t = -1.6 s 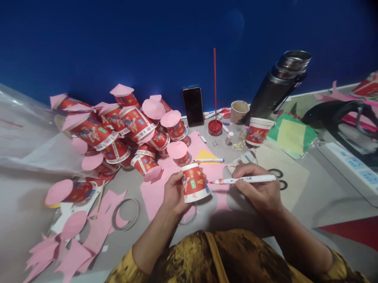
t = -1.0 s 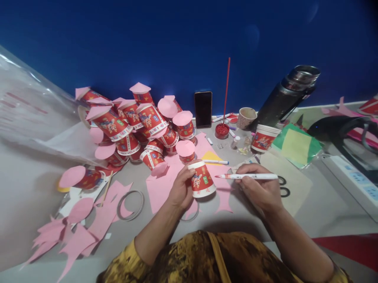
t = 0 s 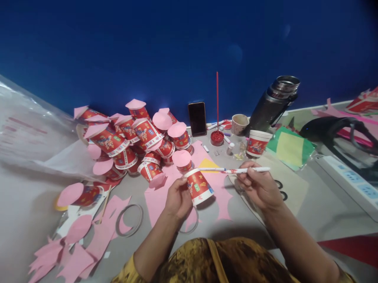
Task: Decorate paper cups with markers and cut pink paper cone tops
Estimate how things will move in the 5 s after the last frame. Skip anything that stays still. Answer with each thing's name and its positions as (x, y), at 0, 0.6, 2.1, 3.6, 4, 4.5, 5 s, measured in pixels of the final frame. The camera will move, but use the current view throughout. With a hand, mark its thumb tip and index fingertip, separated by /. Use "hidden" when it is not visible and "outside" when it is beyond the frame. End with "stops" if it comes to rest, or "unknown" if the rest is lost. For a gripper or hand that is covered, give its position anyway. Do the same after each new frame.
white marker with red tip: (246, 171) (240, 178) (235, 195) (236, 196) (238, 194) (242, 190) (243, 186)
right hand: (248, 167)/(244, 171) (238, 175)/(237, 180) (227, 195)/(226, 199) (226, 195)/(227, 199) (229, 192)/(229, 198) (233, 188)/(234, 193) (236, 184)/(235, 186)

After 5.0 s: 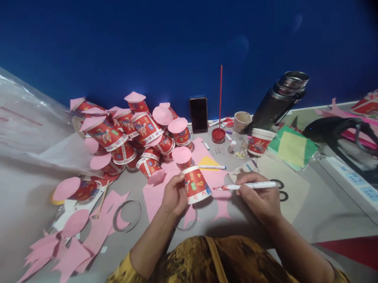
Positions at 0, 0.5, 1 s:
white marker with red tip: (245, 186) (239, 193) (237, 194)
right hand: (238, 184)/(236, 185) (230, 193)/(228, 195) (229, 193)/(229, 197)

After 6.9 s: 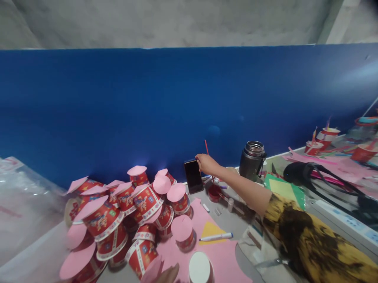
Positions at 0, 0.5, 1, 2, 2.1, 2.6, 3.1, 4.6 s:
black smartphone: (194, 176) (193, 179) (207, 176) (218, 272) (218, 271) (220, 266) (221, 263) (228, 266)
right hand: (193, 167)/(194, 161) (191, 168)/(191, 162) (208, 155)/(205, 160) (236, 266)/(225, 257) (236, 265)/(227, 258) (242, 259)/(232, 254) (258, 255)/(253, 254) outside/(243, 281)

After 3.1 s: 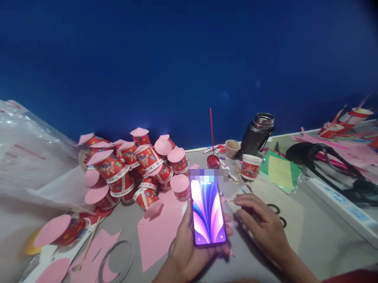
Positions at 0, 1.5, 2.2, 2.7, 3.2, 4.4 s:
black smartphone: (207, 209) (213, 212) (214, 212) (215, 214) (217, 216) (221, 212)
left hand: (193, 198)/(222, 203) (199, 202)/(226, 205) (200, 201)/(230, 209) (203, 202)/(231, 208) (204, 203)/(233, 213) (208, 202)/(234, 212)
right hand: (240, 207)/(236, 206) (232, 249)/(223, 221) (251, 243)/(238, 215) (264, 198)/(253, 181) (252, 201)/(243, 176) (236, 256)/(223, 217)

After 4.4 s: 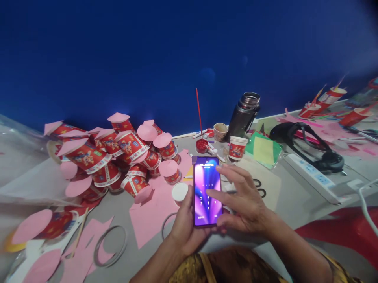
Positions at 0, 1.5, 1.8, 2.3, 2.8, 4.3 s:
right hand: (218, 225)/(208, 194) (223, 227)/(219, 199) (226, 223)/(219, 199) (222, 233)/(217, 205) (262, 202)/(248, 187) (241, 218)/(228, 193)

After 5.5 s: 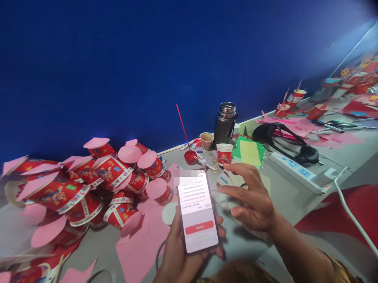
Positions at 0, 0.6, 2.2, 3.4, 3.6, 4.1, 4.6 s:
black smartphone: (197, 211) (197, 213) (191, 217) (193, 210) (195, 211) stops
left hand: (184, 204)/(213, 208) (183, 203)/(213, 207) (176, 217)/(206, 221) (179, 204)/(208, 202) (180, 205)/(207, 202) (181, 204)/(210, 199) (183, 204)/(209, 200)
right hand: (235, 214)/(219, 192) (234, 216)/(218, 194) (249, 205)/(232, 198) (223, 223)/(211, 204) (219, 231)/(209, 210) (228, 197)/(217, 187) (196, 163)/(200, 178)

